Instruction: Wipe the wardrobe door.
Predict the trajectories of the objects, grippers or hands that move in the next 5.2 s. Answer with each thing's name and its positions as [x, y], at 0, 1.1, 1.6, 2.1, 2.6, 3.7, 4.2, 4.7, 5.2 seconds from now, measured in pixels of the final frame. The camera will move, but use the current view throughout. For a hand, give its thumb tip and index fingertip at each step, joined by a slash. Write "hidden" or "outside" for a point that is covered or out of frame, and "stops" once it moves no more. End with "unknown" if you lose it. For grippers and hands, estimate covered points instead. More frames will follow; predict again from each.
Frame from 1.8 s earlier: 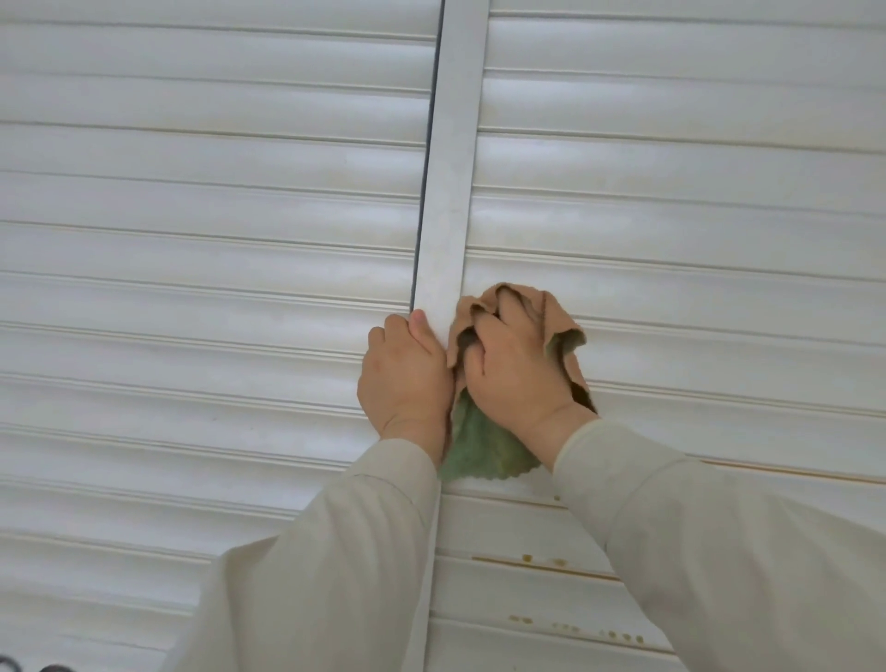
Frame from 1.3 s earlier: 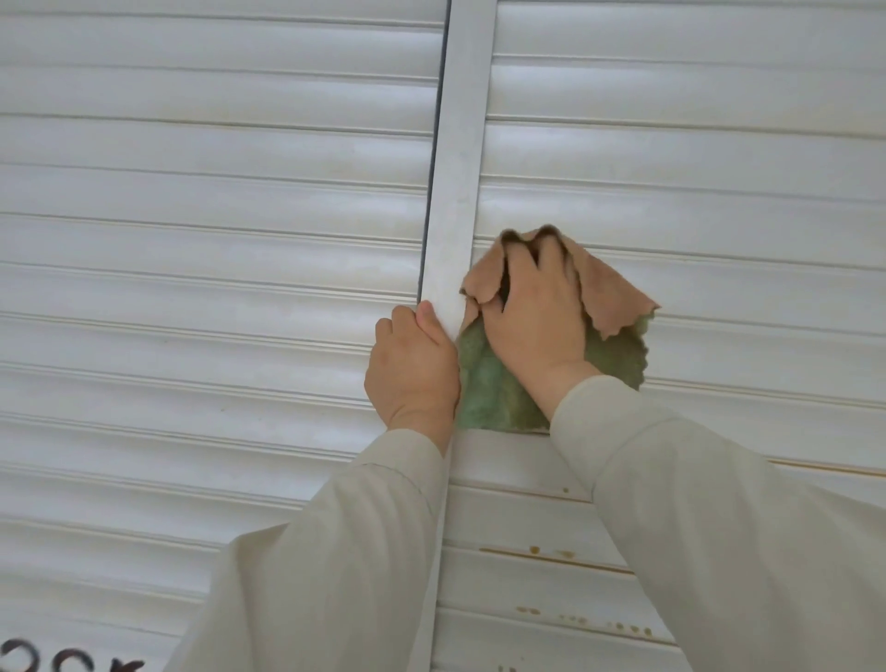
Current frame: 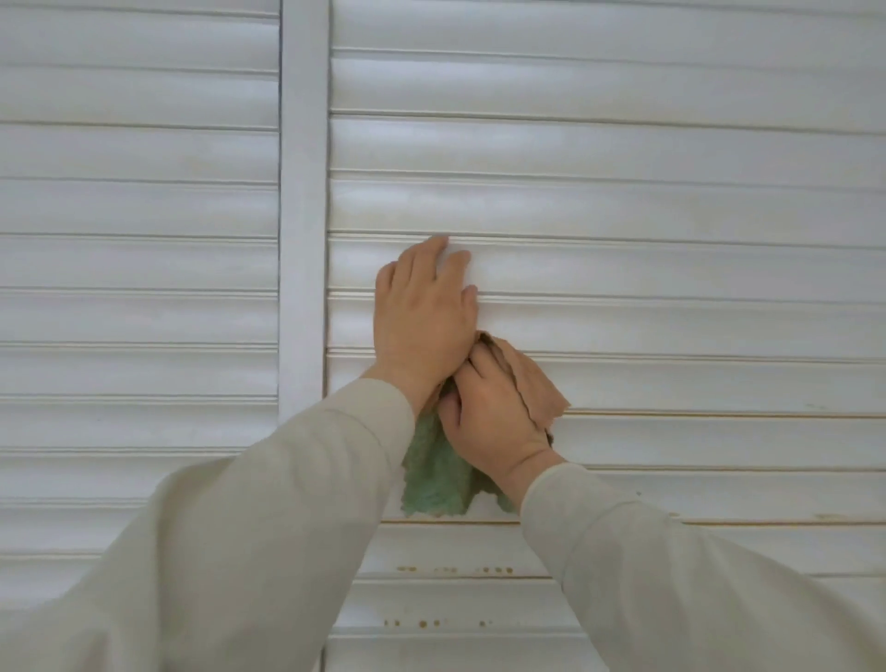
green and tan cleaning cloth: [478, 423] outside outside outside [814, 489] [665, 465] [514, 475] [356, 488] [424, 454]
left hand: [463, 291]/[458, 261] [618, 294]/[602, 259] [620, 294]/[604, 258] [621, 295]/[604, 259] [622, 294]/[606, 261] [412, 296]/[396, 256] [325, 318]/[300, 261] [324, 331]/[310, 283] [313, 333]/[302, 286]
right hand: [448, 385]/[450, 370] [859, 379]/[841, 387] [853, 408]/[868, 395] [885, 411]/[869, 417] [819, 434]/[810, 430] [625, 425]/[621, 427] [463, 424]/[464, 426] [348, 439]/[350, 429] [378, 437]/[385, 433]

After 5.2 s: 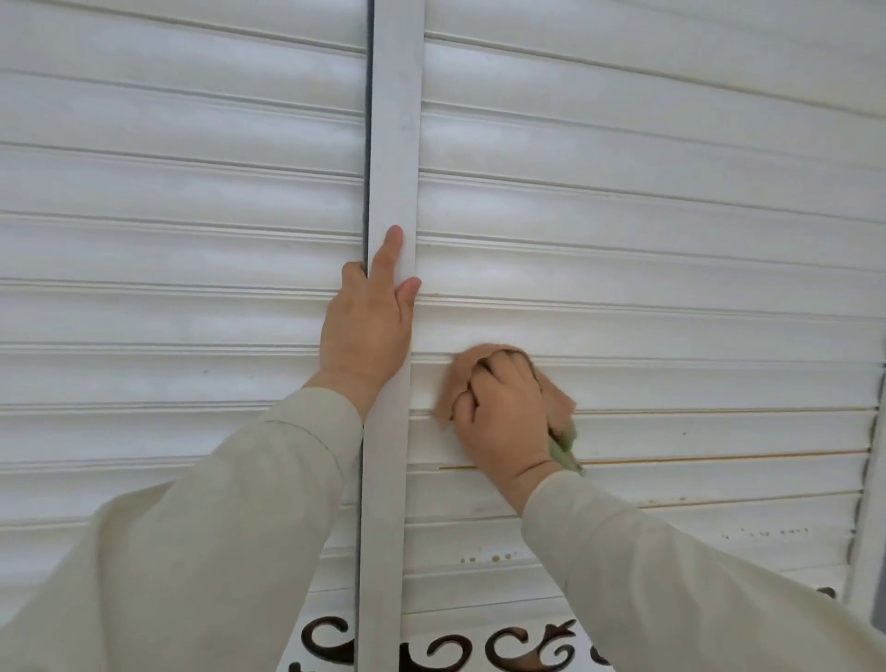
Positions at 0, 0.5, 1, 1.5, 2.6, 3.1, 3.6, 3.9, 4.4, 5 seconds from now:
green and tan cleaning cloth: [519, 399] [449, 361] [543, 365] [639, 380] [804, 433] [835, 433] [837, 440] [833, 457] [751, 459] [641, 474]
left hand: [413, 277]/[390, 228] [408, 276]/[392, 231] [408, 275]/[387, 230] [411, 283]/[386, 240] [617, 306]/[594, 261] [613, 309]/[594, 263] stops
right hand: [474, 383]/[473, 380] [427, 350]/[428, 317] [510, 359]/[530, 332] [622, 369]/[639, 357] [792, 415]/[802, 415] [817, 401]/[827, 403] [856, 420]/[834, 426] [859, 422]/[847, 425] [799, 426]/[783, 414] [655, 436]/[649, 421]

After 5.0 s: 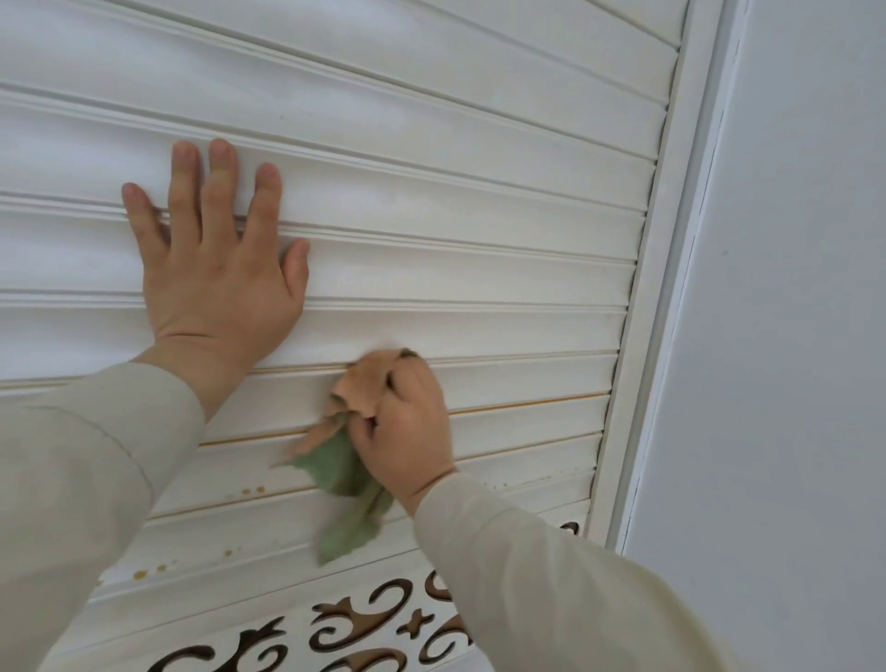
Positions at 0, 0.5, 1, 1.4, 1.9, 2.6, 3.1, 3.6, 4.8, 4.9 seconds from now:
green and tan cleaning cloth: [346, 443] [590, 409] [617, 307] [596, 388] [481, 409] [226, 460] outside [197, 448] outside outside
left hand: [295, 237]/[257, 164] [297, 238]/[259, 166] [295, 239]/[257, 167] [295, 238]/[257, 166] [281, 287]/[282, 216] outside outside outside outside outside
right hand: [366, 396]/[369, 377] [604, 373]/[604, 362] [593, 292]/[612, 282] [567, 355]/[591, 348] [430, 394]/[442, 371] [240, 404]/[248, 390] [35, 425]/[68, 411] [85, 437]/[85, 437] outside outside

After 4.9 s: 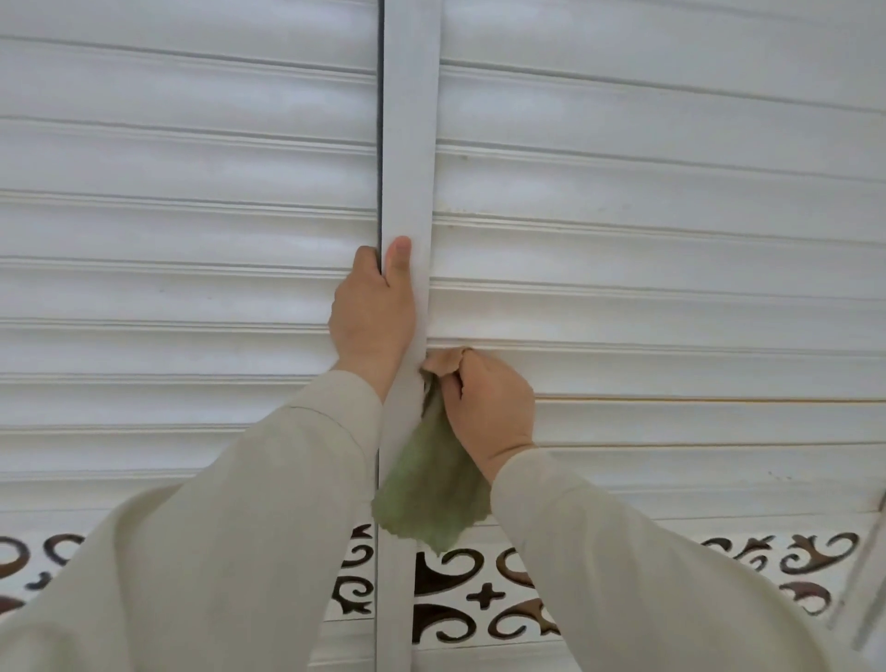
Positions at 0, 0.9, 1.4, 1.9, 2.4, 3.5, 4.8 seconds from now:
green and tan cleaning cloth: [433, 464] [520, 488] [467, 469] [630, 442] [480, 437] [587, 418] [826, 474]
left hand: [395, 235]/[387, 279] [391, 238]/[387, 287] [389, 237]/[382, 286] [384, 242]/[382, 288] [383, 242]/[382, 284] [417, 261]/[384, 252] [723, 285]/[721, 250]
right hand: [449, 368]/[454, 383] [531, 414]/[536, 417] [504, 417]/[511, 419] [558, 419]/[563, 421] [562, 332]/[555, 352] [590, 429]/[580, 435] [859, 429]/[840, 420]

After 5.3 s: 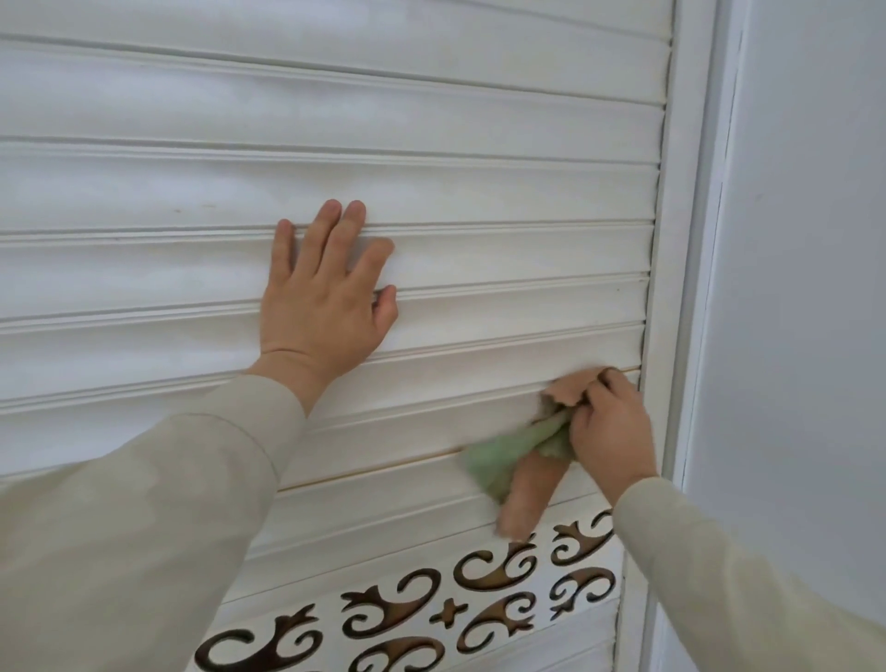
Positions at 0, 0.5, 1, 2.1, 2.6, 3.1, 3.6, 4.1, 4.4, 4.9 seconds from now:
green and tan cleaning cloth: [533, 450] [608, 423] [617, 355] [616, 448] [589, 419] [547, 395] [588, 371] [605, 365] [583, 442] [582, 451]
right hand: [592, 406]/[583, 399] [576, 408]/[557, 412] [518, 349]/[531, 316] [611, 414]/[613, 401] [560, 388]/[576, 367] [564, 359]/[556, 339] [573, 349]/[606, 340] [588, 336]/[619, 328] [575, 411]/[597, 395] [577, 398]/[604, 388]

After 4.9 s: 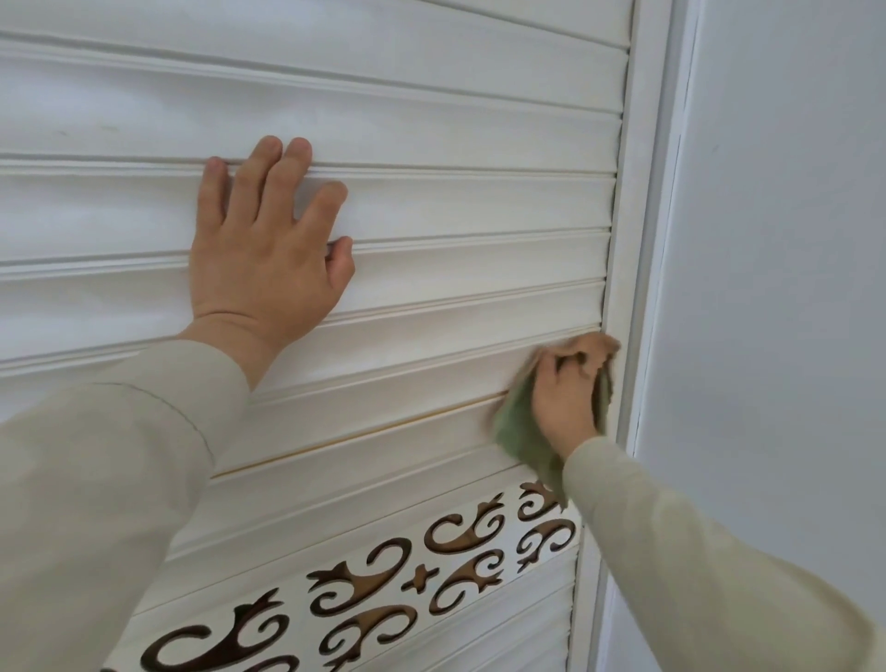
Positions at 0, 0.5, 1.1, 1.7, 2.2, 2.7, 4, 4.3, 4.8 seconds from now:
green and tan cleaning cloth: [547, 409] [591, 381] [580, 405] [566, 420] [565, 391] [568, 415] [545, 446] [413, 533] [408, 424]
left hand: [336, 229]/[321, 185] [335, 229]/[320, 185] [336, 229]/[319, 182] [332, 229]/[317, 182] [334, 229]/[317, 182] [337, 229]/[318, 182] [335, 233]/[318, 187] [334, 254]/[326, 191] [31, 318]/[49, 265]
right hand: [542, 356]/[566, 346] [544, 347]/[567, 338] [538, 378]/[564, 370] [522, 419]/[533, 390] [555, 404]/[549, 387] [562, 358]/[575, 330] [496, 425]/[496, 409] [433, 443]/[418, 440] [409, 446]/[410, 452]

